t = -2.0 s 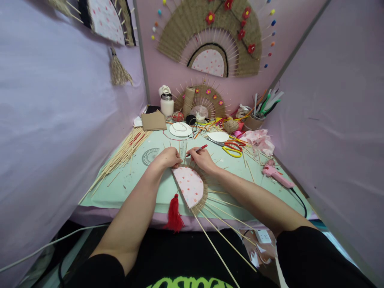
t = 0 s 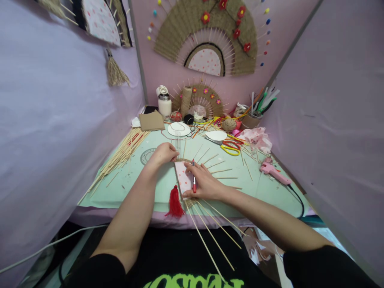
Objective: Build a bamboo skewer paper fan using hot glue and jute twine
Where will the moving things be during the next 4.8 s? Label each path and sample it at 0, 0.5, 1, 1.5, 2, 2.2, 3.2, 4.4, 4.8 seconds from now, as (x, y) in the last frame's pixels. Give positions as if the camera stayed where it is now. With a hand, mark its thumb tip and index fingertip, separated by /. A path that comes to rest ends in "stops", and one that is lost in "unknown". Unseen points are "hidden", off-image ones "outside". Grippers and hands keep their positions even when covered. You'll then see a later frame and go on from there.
red pen: (194, 178) (194, 177) (194, 178) (194, 178) (194, 178) (194, 177) (196, 143) stops
right hand: (184, 199)/(182, 168) (183, 197)/(182, 169) (183, 197)/(182, 170) (183, 197)/(182, 170) (183, 197)/(183, 171) (185, 190)/(183, 169) (189, 145)/(185, 148) stops

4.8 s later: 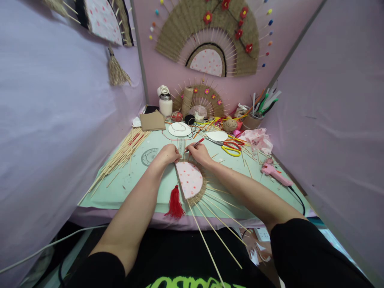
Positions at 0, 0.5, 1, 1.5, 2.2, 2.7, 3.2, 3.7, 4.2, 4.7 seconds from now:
red pen: (196, 145) (196, 145) (196, 144) (196, 145) (194, 161) (192, 168) (192, 168) (192, 168) (193, 168) (194, 142)
right hand: (189, 146)/(186, 150) (189, 146)/(185, 150) (189, 146)/(186, 150) (189, 146)/(186, 150) (186, 165)/(184, 158) (181, 177)/(183, 161) (181, 177)/(182, 162) (182, 177)/(183, 162) (183, 174)/(183, 161) (187, 141)/(184, 146)

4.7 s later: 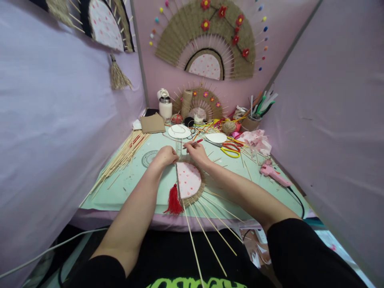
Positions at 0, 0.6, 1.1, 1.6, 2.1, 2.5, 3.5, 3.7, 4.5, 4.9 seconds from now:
red pen: (194, 144) (192, 145) (192, 145) (192, 145) (191, 145) (191, 145) (192, 145) (192, 145) (192, 171) (192, 170)
right hand: (186, 143)/(184, 147) (186, 146)/(182, 150) (185, 146)/(182, 151) (186, 146)/(182, 151) (185, 146)/(183, 151) (185, 147)/(183, 152) (186, 146)/(183, 151) (187, 146)/(183, 150) (185, 183)/(181, 164) (183, 182)/(181, 163)

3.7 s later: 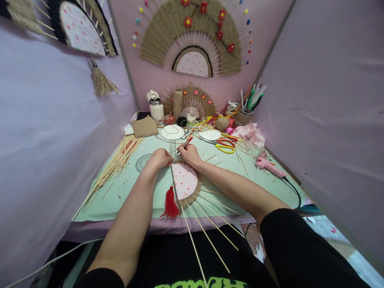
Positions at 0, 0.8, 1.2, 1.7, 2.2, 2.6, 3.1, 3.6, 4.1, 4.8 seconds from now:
red pen: (185, 145) (187, 172) (187, 171) (187, 171) (186, 166) (183, 143) stops
right hand: (180, 147)/(177, 151) (181, 184)/(175, 166) (179, 184)/(175, 165) (179, 184)/(175, 166) (178, 171)/(176, 163) (176, 144)/(172, 150) (176, 148)/(173, 151) stops

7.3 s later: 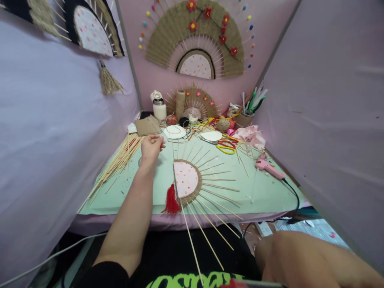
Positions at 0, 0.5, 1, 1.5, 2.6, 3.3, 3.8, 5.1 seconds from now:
polka-dot skewer fan with red tassel: (186, 179) (186, 179) (186, 179) (186, 179) (190, 171) (177, 140) (172, 143) (175, 153)
red pen: hidden hidden (258, 198) (205, 151) (211, 160) (240, 150) (201, 137) hidden
clear plastic ruler: (158, 130) (158, 131) (170, 132) hidden hidden hidden hidden hidden
left hand: (163, 137)/(160, 137) (163, 138)/(160, 138) (176, 142)/(172, 141) (195, 158)/(192, 157) (189, 158)/(188, 156) (167, 136)/(171, 134) (165, 143)/(168, 136) (167, 147)/(170, 145)

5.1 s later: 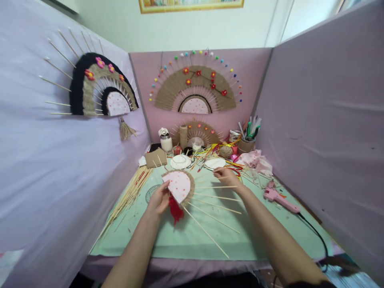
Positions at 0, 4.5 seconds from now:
polka-dot skewer fan with red tassel: (179, 186) (185, 200)
right hand: (215, 174)/(212, 174) (211, 132)/(209, 134)

